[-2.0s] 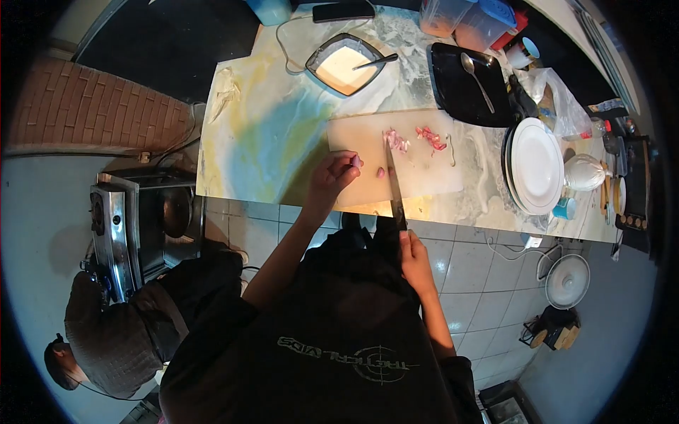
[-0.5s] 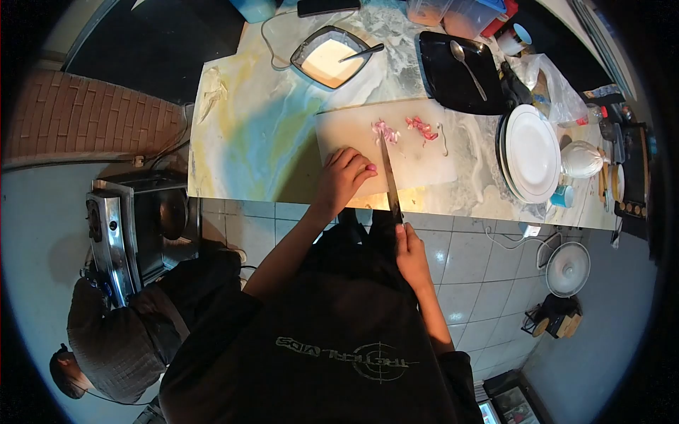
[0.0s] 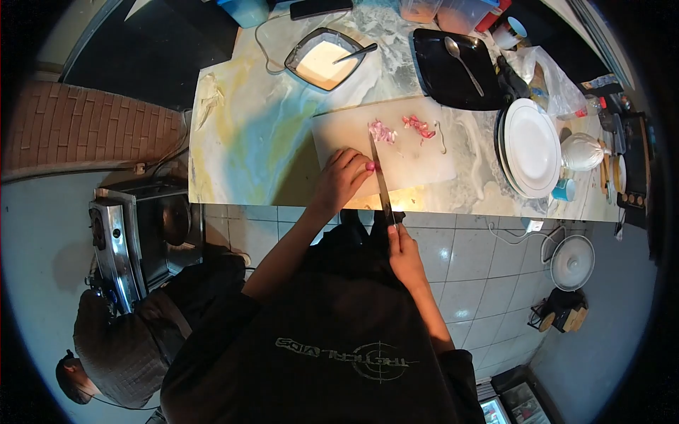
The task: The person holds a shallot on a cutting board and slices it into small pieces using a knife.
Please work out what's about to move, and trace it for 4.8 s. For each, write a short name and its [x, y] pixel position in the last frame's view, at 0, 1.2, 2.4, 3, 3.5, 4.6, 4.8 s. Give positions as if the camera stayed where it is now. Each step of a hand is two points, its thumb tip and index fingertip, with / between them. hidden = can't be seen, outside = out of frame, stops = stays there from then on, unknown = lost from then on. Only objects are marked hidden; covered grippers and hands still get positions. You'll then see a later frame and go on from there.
left hand: [370, 173]/[371, 163] [371, 169]/[368, 164] [377, 161]/[379, 143] [369, 170]/[369, 157] [365, 172]/[363, 160] unknown
right hand: [392, 227]/[393, 230] [385, 229]/[389, 231] [405, 220]/[418, 218] [401, 229]/[405, 233] [389, 229]/[393, 228] stops

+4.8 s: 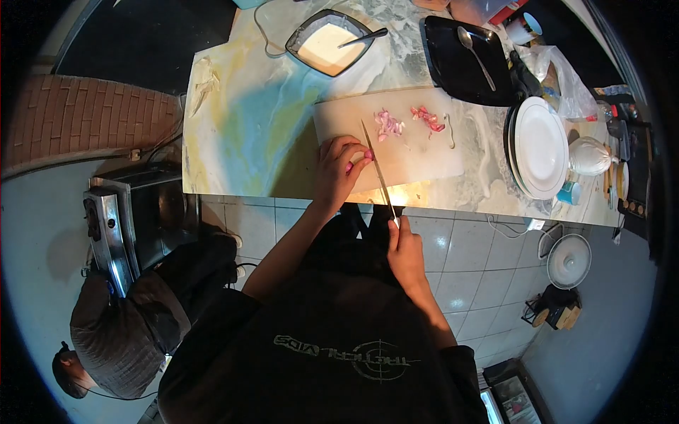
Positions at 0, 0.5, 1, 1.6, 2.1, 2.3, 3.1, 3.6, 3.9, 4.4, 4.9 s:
long kitchen knife: [379, 172] [380, 172] [379, 172] [375, 169] [392, 168] [402, 163] [411, 174] [406, 172] [395, 172] [390, 160] [379, 160]
left hand: [369, 161]/[367, 152] [369, 161]/[367, 152] [369, 161]/[367, 154] [369, 161]/[365, 156] [367, 154]/[361, 141] [375, 150]/[374, 134] [403, 125]/[404, 121] [343, 136]/[334, 123] [368, 160]/[357, 145] stops
right hand: [392, 222]/[396, 226] [393, 222]/[396, 227] [390, 222]/[394, 223] [386, 214]/[393, 214] [414, 207]/[427, 209] [426, 202]/[440, 192] [442, 211]/[455, 208] [420, 223]/[426, 224] [408, 219]/[415, 219] [410, 195]/[406, 206] [397, 195]/[394, 201]

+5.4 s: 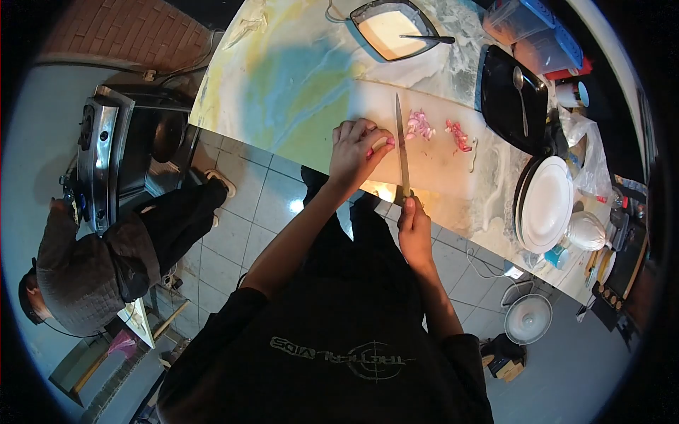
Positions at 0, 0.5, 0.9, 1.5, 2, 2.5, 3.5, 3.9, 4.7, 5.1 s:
right hand: [409, 199]/[404, 199] [406, 199]/[402, 198] [404, 198]/[401, 197] [401, 196]/[400, 192] [400, 188]/[398, 189] [411, 207]/[418, 207] [408, 198]/[402, 198] stops

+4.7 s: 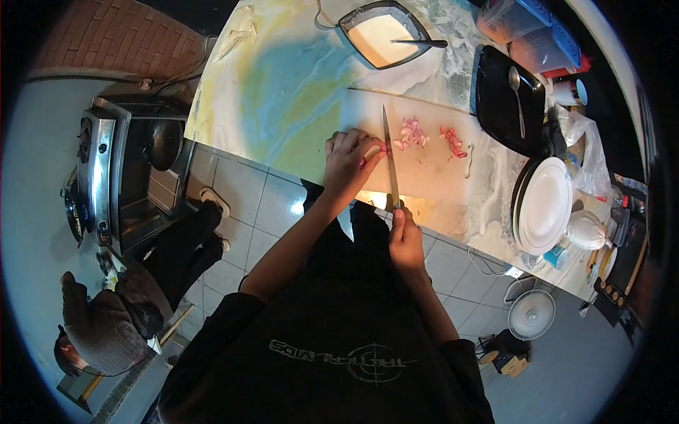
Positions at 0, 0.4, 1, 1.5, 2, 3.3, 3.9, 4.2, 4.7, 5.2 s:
long kitchen knife: [392, 165] [393, 165] [392, 166] [391, 166] [391, 166] [387, 167] [416, 172] [407, 173] [400, 167] [398, 164]
right hand: [398, 210]/[397, 205] [399, 210]/[397, 207] [399, 210]/[399, 205] [397, 210]/[398, 206] [395, 209]/[397, 202] [397, 212]/[405, 209] [427, 217]/[421, 226] [420, 219]/[416, 221] [412, 213]/[407, 211] [408, 212]/[405, 208]

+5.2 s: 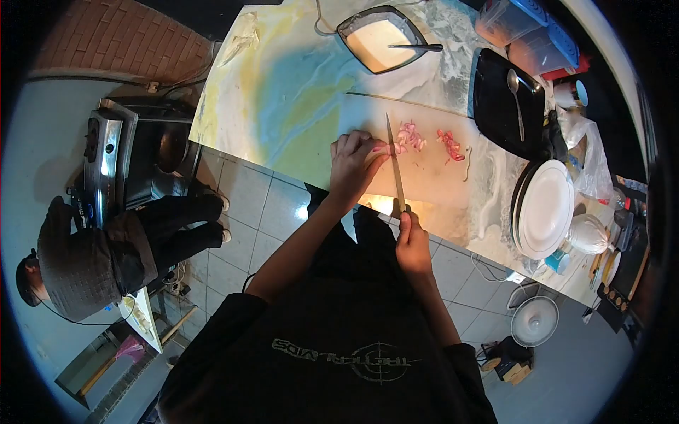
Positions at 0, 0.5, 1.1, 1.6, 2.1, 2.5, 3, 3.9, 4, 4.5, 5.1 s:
purple shallot half: hidden hidden hidden hidden hidden [374, 144] [376, 145] [384, 151] stops
left hand: [388, 159]/[384, 148] [387, 157]/[384, 146] [387, 158]/[384, 147] [387, 157]/[378, 145] [380, 148]/[376, 135] [369, 153]/[373, 142] [370, 151]/[376, 139] [380, 156]/[382, 148] [382, 158]/[382, 150] [374, 167]/[388, 151] [384, 159]/[383, 154]
right hand: [405, 214]/[403, 211] [406, 214]/[404, 210] [409, 206]/[404, 207] [413, 219]/[413, 218] [419, 221]/[420, 220] [408, 217]/[406, 215] [407, 212]/[403, 209] [417, 215]/[411, 214] [416, 217]/[409, 216] [412, 214]/[407, 216] [405, 216]/[401, 214]

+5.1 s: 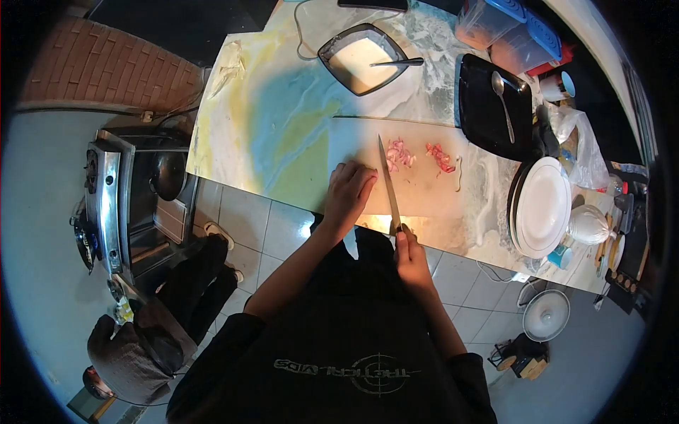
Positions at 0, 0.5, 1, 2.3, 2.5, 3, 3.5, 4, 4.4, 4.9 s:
long kitchen knife: [389, 189] [385, 186] [383, 186] [383, 183] [382, 183] [381, 185] [380, 188] [409, 193] [389, 194] [383, 192]
left hand: [375, 179]/[374, 175] [375, 179]/[372, 173] [375, 180]/[373, 173] [374, 177]/[372, 174] [373, 178]/[372, 174] [373, 179]/[372, 174] [372, 178]/[369, 173] [372, 177]/[370, 171] [360, 180]/[363, 171] [361, 184]/[372, 174]
right hand: [401, 233]/[398, 230] [394, 233]/[394, 228] [390, 233]/[391, 229] [390, 229]/[393, 224] [391, 229]/[394, 220] [385, 229]/[391, 221] [390, 231]/[401, 228] [414, 224]/[419, 224] [406, 240]/[405, 238] [398, 236]/[400, 233]

